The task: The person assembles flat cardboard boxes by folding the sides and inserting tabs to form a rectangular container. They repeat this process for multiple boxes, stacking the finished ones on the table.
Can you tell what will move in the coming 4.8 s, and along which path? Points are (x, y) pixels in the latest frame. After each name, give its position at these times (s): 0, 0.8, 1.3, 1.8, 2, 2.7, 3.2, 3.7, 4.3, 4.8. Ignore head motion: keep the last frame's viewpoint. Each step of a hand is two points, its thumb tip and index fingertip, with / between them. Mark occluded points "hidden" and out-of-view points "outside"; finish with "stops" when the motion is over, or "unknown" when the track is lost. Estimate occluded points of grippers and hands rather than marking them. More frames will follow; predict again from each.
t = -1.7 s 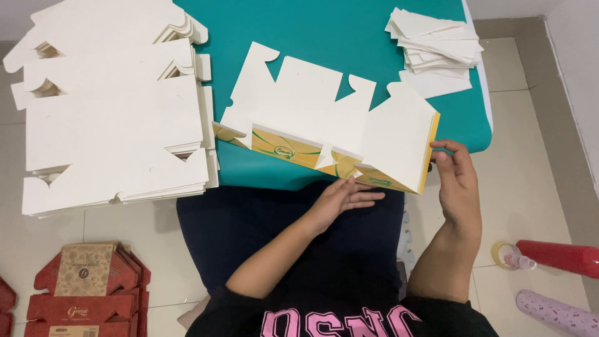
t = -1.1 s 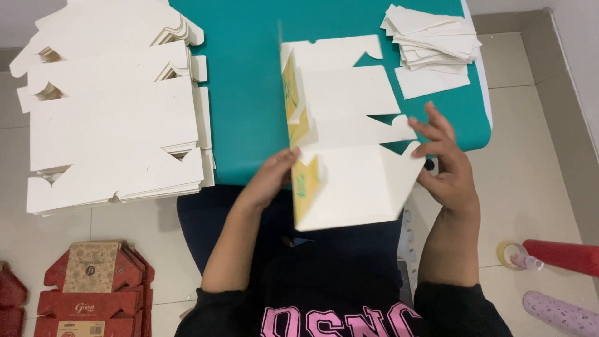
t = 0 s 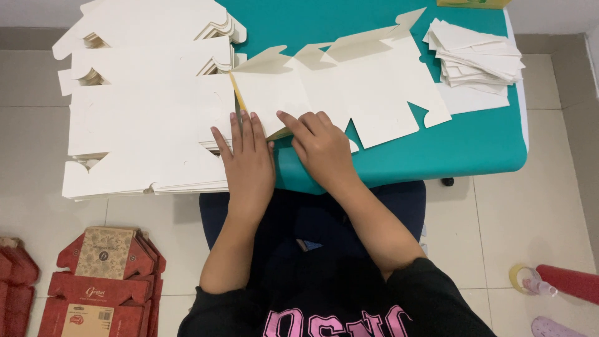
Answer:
yellow and white cardboard snack box: (337, 92) (344, 101) (344, 103) (346, 101) stops
left hand: (272, 141)/(255, 115) (289, 151)/(271, 127) (306, 156)/(280, 128) (306, 154)/(279, 130) (310, 154)/(289, 129) (308, 148)/(306, 131) (311, 153)/(313, 130) (318, 151)/(312, 131) stops
right hand: (295, 128)/(280, 115) (291, 118)/(291, 99) (306, 149)/(298, 132) (307, 147)/(298, 130) (311, 152)/(301, 136) (327, 144)/(326, 129) (332, 123)/(339, 112) (323, 142)/(328, 125) (325, 141)/(324, 126) (329, 153)/(334, 133)

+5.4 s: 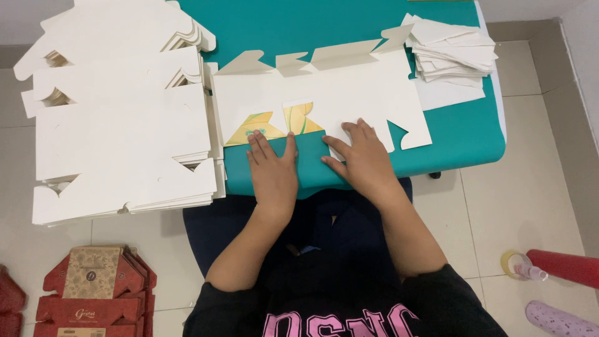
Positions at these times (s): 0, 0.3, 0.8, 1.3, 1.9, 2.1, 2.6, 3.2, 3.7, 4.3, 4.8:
left hand: (295, 154)/(289, 136) (296, 155)/(289, 136) (298, 155)/(290, 137) (299, 158)/(290, 133) (358, 180)/(334, 130) (359, 184)/(332, 130) (353, 186)/(333, 131) (352, 184)/(335, 131) (353, 183)/(341, 129) stops
right hand: (326, 158)/(328, 139) (326, 154)/(326, 135) (348, 113)/(361, 91) (345, 122)/(351, 113) (353, 132)/(351, 121) (358, 134)/(362, 128) (352, 139)/(343, 129) (380, 142)/(370, 126) (375, 157)/(373, 132) (415, 145)/(425, 122) (429, 134)/(419, 124)

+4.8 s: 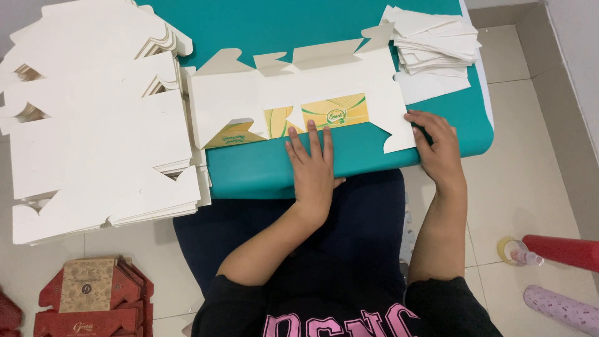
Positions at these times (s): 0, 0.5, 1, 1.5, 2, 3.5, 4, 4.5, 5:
yellow and white cardboard snack box: (299, 94) (298, 93) (298, 93) (297, 80) (285, 41) (292, 37) (297, 24) (299, 16) (300, 13)
left hand: (341, 181)/(325, 128) (342, 181)/(326, 128) (342, 181)/(326, 127) (355, 167)/(330, 108) (329, 48)/(324, 26) (340, 56)/(339, 51) (290, 30)/outside (283, 46)/(270, 26) (296, 37)/(296, 37)
right hand: (415, 127)/(404, 117) (389, 112)/(403, 104) (394, 120)/(416, 90) (368, 99)/(369, 99) (359, 44)/(360, 37) (345, 49)/(344, 45) (356, 42)/(354, 43) (360, 41)/(351, 41) (368, 32)/(359, 30)

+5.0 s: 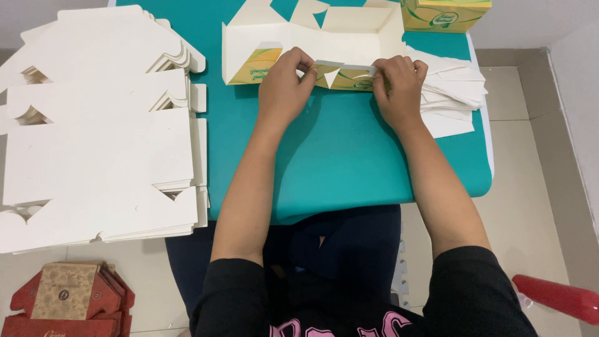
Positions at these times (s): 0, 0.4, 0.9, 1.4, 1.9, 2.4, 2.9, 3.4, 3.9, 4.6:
yellow and white cardboard snack box: (318, 49) (324, 46) (329, 47) (334, 47) (353, 49) (340, 56) (324, 56) (297, 50) (313, 32) (345, 40)
left hand: (312, 71)/(313, 72) (326, 74)/(326, 71) (325, 79)/(328, 75) (337, 79)/(339, 71) (350, 82)/(351, 73) (306, 64)/(312, 72) (303, 45)/(284, 39) (321, 87)/(331, 71) (308, 74)/(310, 69) (307, 76)/(313, 72)
right hand: (382, 73)/(373, 69) (371, 80)/(363, 79) (365, 85)/(358, 82) (365, 83)/(357, 79) (365, 85)/(360, 83) (391, 68)/(396, 42) (361, 84)/(361, 74) (358, 84)/(347, 70) (312, 84)/(318, 47) (359, 66)/(350, 58)

